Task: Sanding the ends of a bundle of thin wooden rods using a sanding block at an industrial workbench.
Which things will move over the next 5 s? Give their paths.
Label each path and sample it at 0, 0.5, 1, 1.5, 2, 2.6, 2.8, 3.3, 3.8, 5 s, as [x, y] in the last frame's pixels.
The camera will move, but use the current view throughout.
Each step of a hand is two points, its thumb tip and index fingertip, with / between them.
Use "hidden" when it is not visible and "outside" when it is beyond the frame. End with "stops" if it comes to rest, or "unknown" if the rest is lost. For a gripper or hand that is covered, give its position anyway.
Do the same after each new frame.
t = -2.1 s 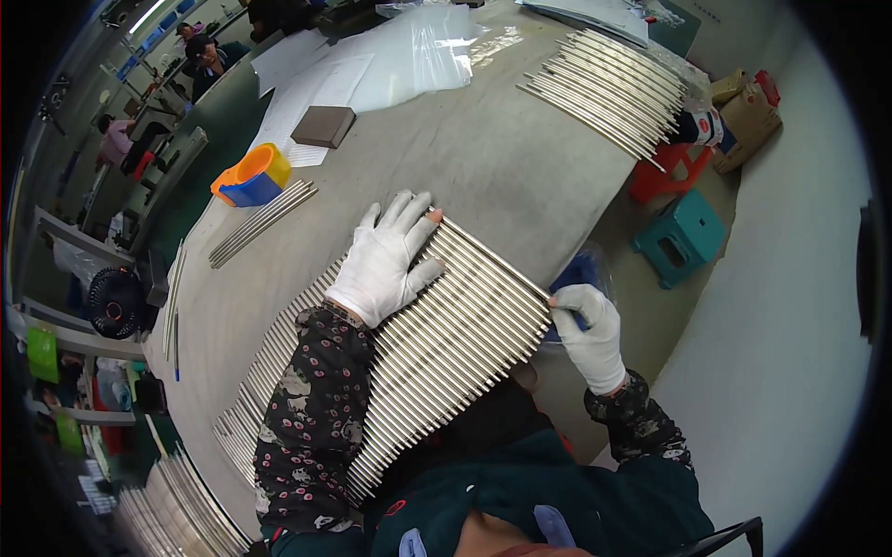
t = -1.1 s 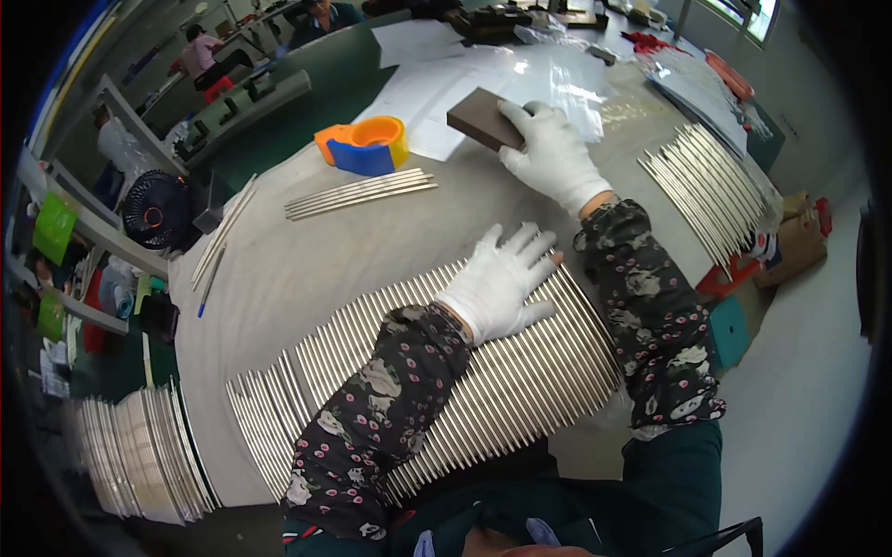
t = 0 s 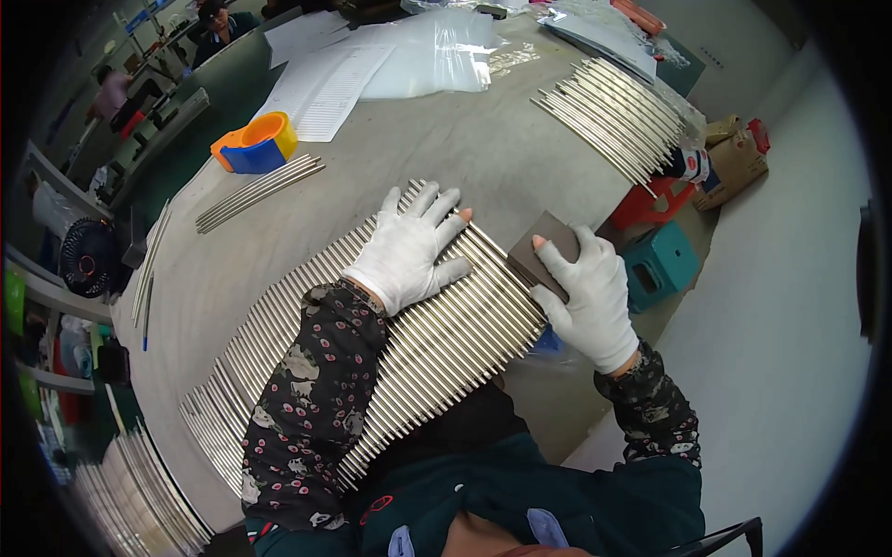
brown sanding block: [545, 252] [562, 246] [559, 261] [572, 246] [568, 228] [529, 247] [529, 249] [534, 251] [544, 252] [597, 240]
right hand: [540, 289]/[540, 240] [556, 278]/[563, 229] [550, 294]/[557, 249] [564, 275]/[574, 229] [567, 255]/[573, 212] [527, 283]/[522, 240] [528, 289]/[520, 244] [534, 290]/[524, 248] [544, 291]/[535, 247] [589, 269]/[593, 226]

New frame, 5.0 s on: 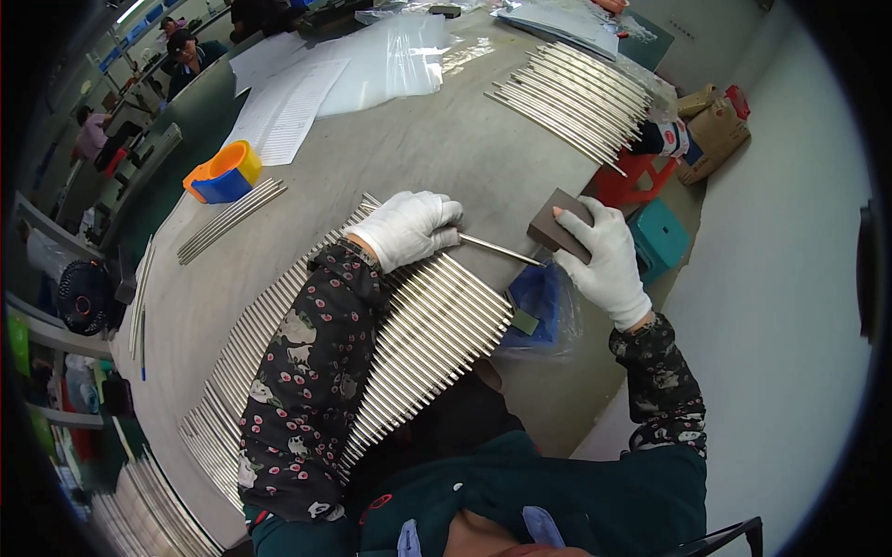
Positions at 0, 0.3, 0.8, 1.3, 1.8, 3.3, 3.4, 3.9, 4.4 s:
brown sanding block: [563, 227] [553, 238] [563, 269] [545, 320] hidden [499, 263] [473, 244] [499, 271] [478, 250]
left hand: [454, 241]/[450, 227] [446, 247]/[447, 231] [431, 240]/[447, 234] [369, 234]/[366, 194] [384, 228]/[383, 188] [430, 230]/[394, 179] stops
right hand: [560, 258]/[558, 214] [548, 274]/[549, 226] [563, 304]/[564, 258] [544, 359]/[543, 312] unknown

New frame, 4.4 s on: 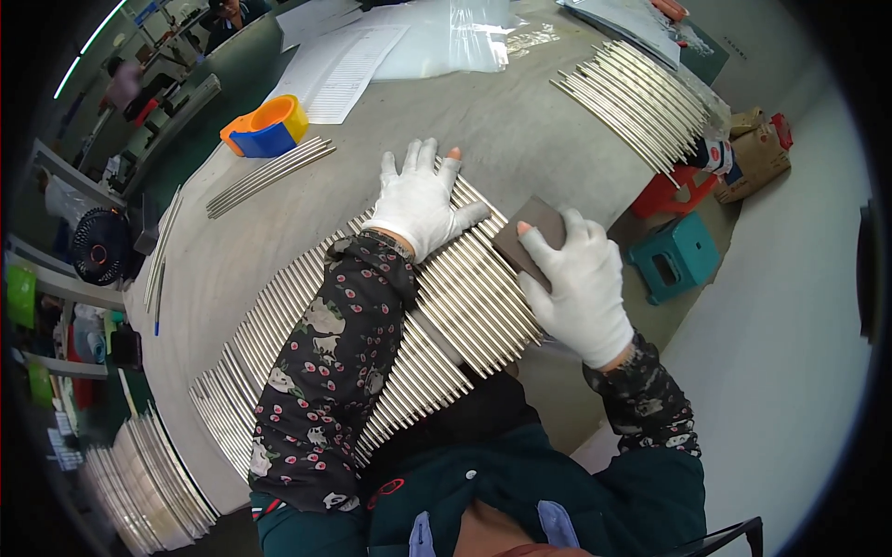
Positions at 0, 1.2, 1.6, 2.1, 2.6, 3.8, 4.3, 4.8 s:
brown sanding block: [531, 241] [606, 301] [578, 284] [605, 301] [612, 317] [612, 319] [544, 265] [588, 305]
right hand: [537, 276]/[535, 231] [591, 340]/[603, 294] [567, 318]/[578, 269] [596, 341]/[606, 296] [608, 349]/[612, 307] [601, 356]/[608, 311] [535, 307]/[544, 260] [578, 348]/[589, 298]

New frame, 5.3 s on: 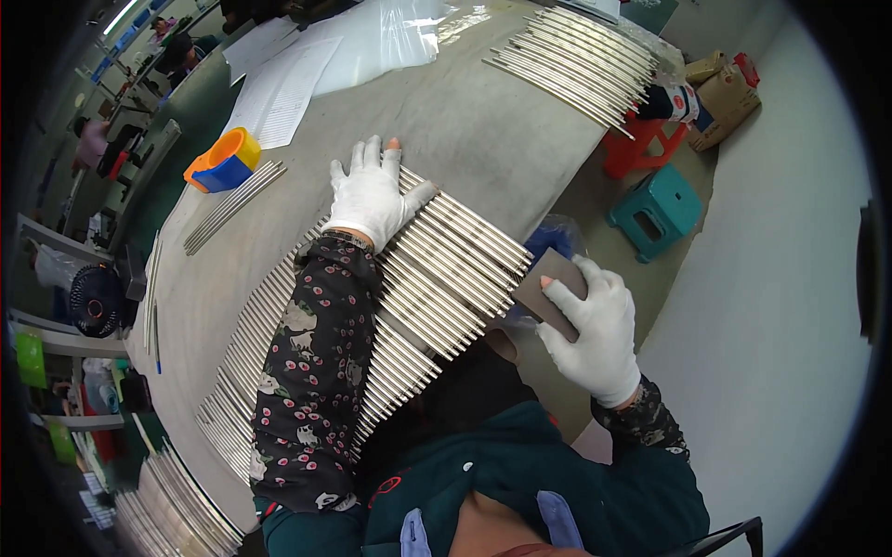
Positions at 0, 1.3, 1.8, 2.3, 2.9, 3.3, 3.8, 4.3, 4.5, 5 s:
brown sanding block: [551, 291] [544, 291] [565, 295] [553, 300] [547, 292] [551, 289] [556, 286] [592, 231] [525, 301] [592, 231]
bundle of thin shiny rods: [433, 253] [428, 244] [431, 240] [443, 235] [443, 232] [443, 230] [445, 230] stops
left hand: [432, 190]/[388, 145] [381, 232]/[371, 169] [404, 237]/[410, 189] [422, 217]/[426, 169] [435, 209]/[434, 161] [441, 202]/[436, 152] [441, 199]/[436, 154] unknown

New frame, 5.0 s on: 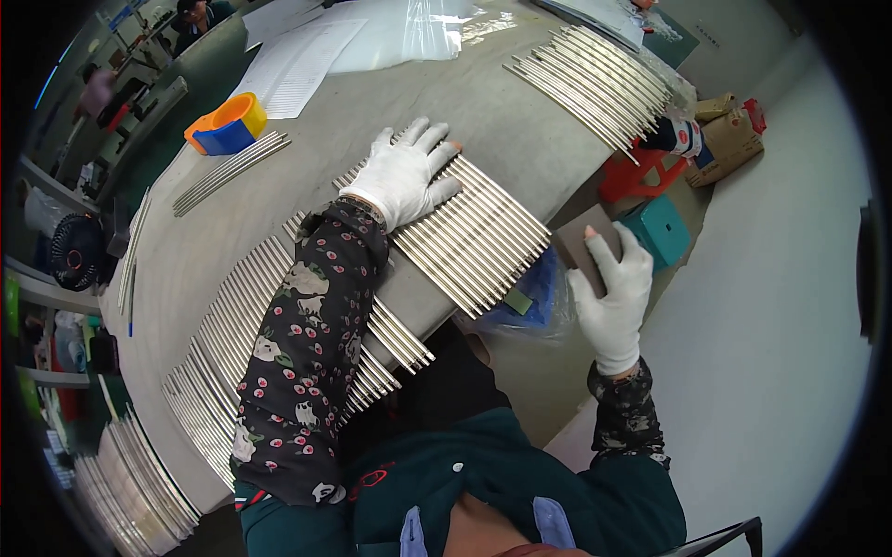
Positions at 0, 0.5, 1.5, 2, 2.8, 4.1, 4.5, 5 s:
brown sanding block: [590, 246] [554, 260] [529, 305] [541, 314] [521, 299] [489, 291] [527, 311] [476, 280]
left hand: [455, 185]/[450, 145] [457, 183]/[452, 143] [397, 218]/[402, 156] unknown
right hand: [571, 276]/[588, 235] [545, 301]/[551, 252] [520, 346]/[525, 300] [533, 352]/[541, 307] [514, 340]/[518, 290] [488, 331]/[483, 284] [520, 351]/[523, 304] [477, 321]/[469, 269]

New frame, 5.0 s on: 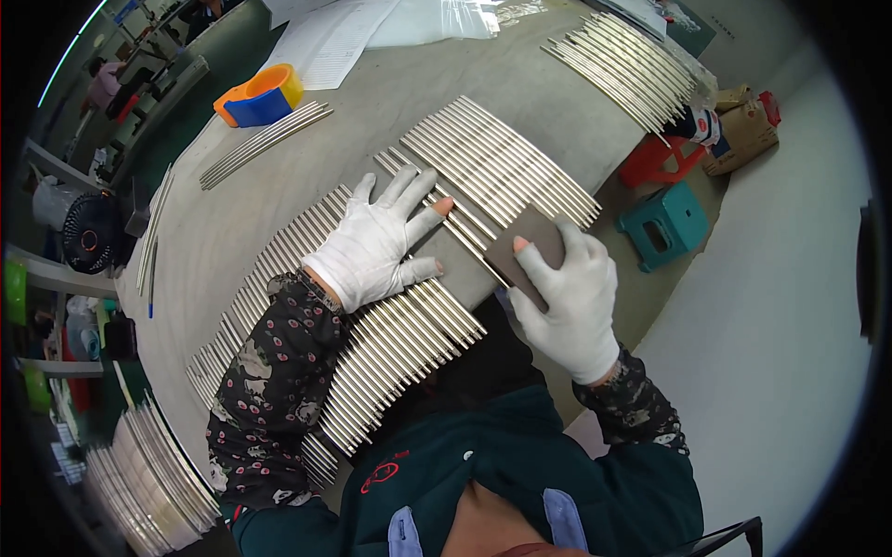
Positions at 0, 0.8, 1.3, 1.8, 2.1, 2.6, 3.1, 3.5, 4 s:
brown sanding block: [525, 252] [603, 283] [592, 291] [583, 274] [589, 267] [573, 257] [608, 287] [606, 296] [599, 266]
left hand: [439, 271]/[452, 200] [445, 261]/[454, 192] [467, 254]/[467, 181] [460, 262]/[455, 188] [459, 265]/[453, 191] [465, 272]/[458, 190] [457, 261]/[452, 184] [448, 260]/[439, 186] [472, 243]/[466, 170]
right hand: [524, 293]/[521, 240] [594, 320]/[605, 276] [581, 327]/[592, 283] [573, 317]/[584, 267] [578, 309]/[589, 259] [564, 291]/[568, 246] [594, 324]/[607, 280] [594, 329]/[606, 289] [585, 306]/[601, 258]

